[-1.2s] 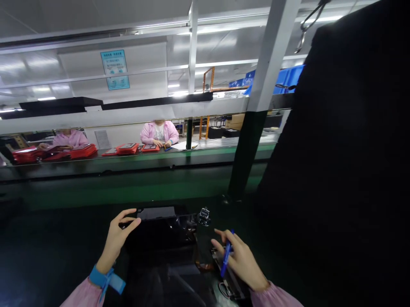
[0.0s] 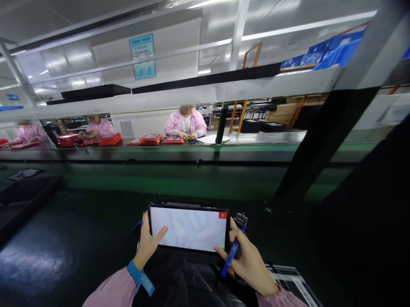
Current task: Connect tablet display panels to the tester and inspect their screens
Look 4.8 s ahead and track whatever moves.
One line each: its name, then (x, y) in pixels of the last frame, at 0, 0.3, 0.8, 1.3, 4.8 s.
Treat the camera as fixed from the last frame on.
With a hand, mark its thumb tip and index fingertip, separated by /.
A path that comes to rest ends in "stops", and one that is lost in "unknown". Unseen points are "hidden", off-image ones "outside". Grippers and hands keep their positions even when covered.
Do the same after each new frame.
tablet display panel: (188, 229) (195, 241) (199, 245) (205, 238) (202, 239)
blue pen: (232, 253) (252, 264) (256, 262) (276, 271) hidden
clear protective film: hidden hidden (198, 243) (205, 254) hidden
right hand: (217, 244)/(234, 246) (233, 240)/(249, 248) (236, 238)/(257, 250) (247, 238)/(270, 254) unknown

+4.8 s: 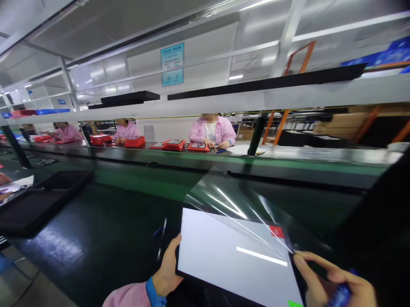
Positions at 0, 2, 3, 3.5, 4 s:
tablet display panel: (236, 260) (217, 241) (216, 240) outside outside
left hand: (181, 232)/(198, 239) (177, 226)/(186, 226) (185, 234)/(182, 230) (160, 244)/(166, 243) (181, 303)/(186, 306)

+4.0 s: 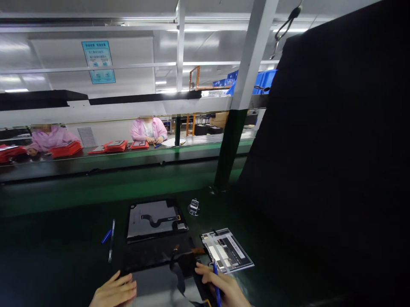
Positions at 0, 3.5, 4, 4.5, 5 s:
tablet display panel: (165, 286) (145, 205) (157, 174) (142, 181) (142, 181)
tablet display panel: (157, 252) (157, 252) (157, 252) (176, 250) (175, 252)
blue pen: (217, 282) hidden hidden (212, 235) (221, 231)
orange tester flex cable: (196, 252) hidden hidden (198, 239) (206, 241)
left hand: (133, 292)/(138, 291) (113, 247)/(130, 230) (148, 209)/(143, 206) (161, 299)/(156, 245) (138, 264)/(147, 259)

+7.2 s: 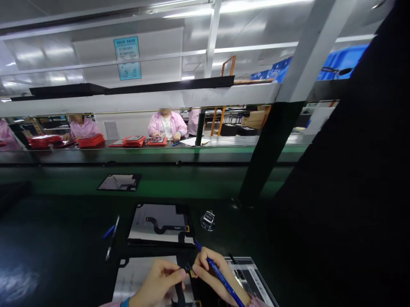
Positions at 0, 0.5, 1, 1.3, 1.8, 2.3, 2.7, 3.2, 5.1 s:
tablet display panel: (157, 286) (157, 286) (157, 286) (157, 286) (157, 286) (157, 286) (157, 286) (157, 286) (160, 261)
blue pen: (219, 274) (219, 276) (219, 277) (219, 278) (213, 279) (212, 278) (211, 279) (207, 279) (251, 288)
orange tester flex cable: (193, 272) (193, 272) (192, 271) (192, 272) (190, 278) (189, 277) (188, 278) hidden (208, 274)
left hand: (187, 270)/(185, 282) (189, 273)/(184, 287) (188, 273)/(183, 289) (189, 272)/(182, 288) (191, 276)/(186, 293) (190, 275)/(184, 293) (189, 277)/(185, 293) (192, 282)/(187, 299) (137, 250)/(144, 242)
right hand: (193, 264)/(210, 271) (192, 264)/(209, 271) (192, 263)/(208, 272) (191, 264)/(207, 272) (189, 272)/(204, 277) (189, 271)/(204, 276) (189, 273)/(203, 277) (189, 282)/(203, 280) (230, 262)/(232, 270)

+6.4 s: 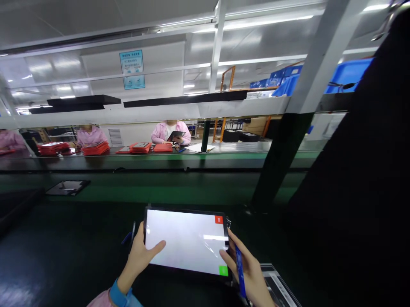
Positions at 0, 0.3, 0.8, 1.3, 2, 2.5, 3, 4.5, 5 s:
tablet display panel: (186, 241) (183, 248) (192, 249) (198, 243) (179, 234) (182, 238) (182, 236) (193, 248) (192, 247)
blue pen: (239, 257) (230, 249) (248, 259) (266, 266) (251, 278) (226, 219) (244, 234) (260, 253) (258, 253)
clear protective film: hidden hidden hidden (198, 259) (187, 265) (180, 232) (183, 234) (204, 199) (198, 198)
left hand: (162, 237)/(152, 219) (145, 223)/(145, 220) (148, 259)/(151, 265) (158, 280)/(146, 219) (152, 243)/(148, 232) (152, 243)/(148, 233) (147, 237)/(148, 231) (145, 241)/(153, 237) (145, 242)/(154, 239)

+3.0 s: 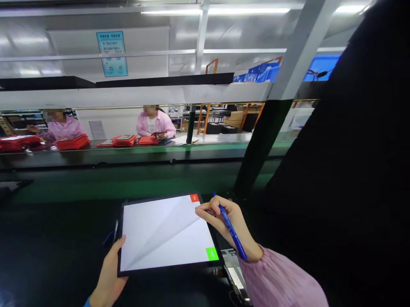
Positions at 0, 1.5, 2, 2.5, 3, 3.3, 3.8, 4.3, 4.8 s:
tablet display panel: (167, 232) (178, 244) (177, 244) (174, 242) (172, 241) (173, 241) (173, 241) (175, 242) (175, 243)
blue pen: (229, 226) (244, 243) (243, 243) (242, 243) (188, 269) (169, 276) (153, 279) (169, 269) (181, 264)
clear protective film: (167, 232) (189, 192) (182, 191) (174, 240) (172, 239) (173, 239) (173, 239) (175, 240) (175, 242)
left hand: (129, 238)/(131, 230) (125, 244)/(136, 238) (125, 245)/(136, 240) (119, 240)/(136, 231) (125, 242)/(137, 234) (126, 243)/(140, 235) (129, 243)/(135, 234) stops
right hand: (196, 210)/(220, 216) (220, 216)/(237, 230) (218, 219)/(235, 232) (211, 223)/(227, 232) (182, 251)/(173, 257) (168, 260)/(160, 270) (157, 269)/(146, 281) (170, 252)/(162, 259) (183, 245)/(176, 252)

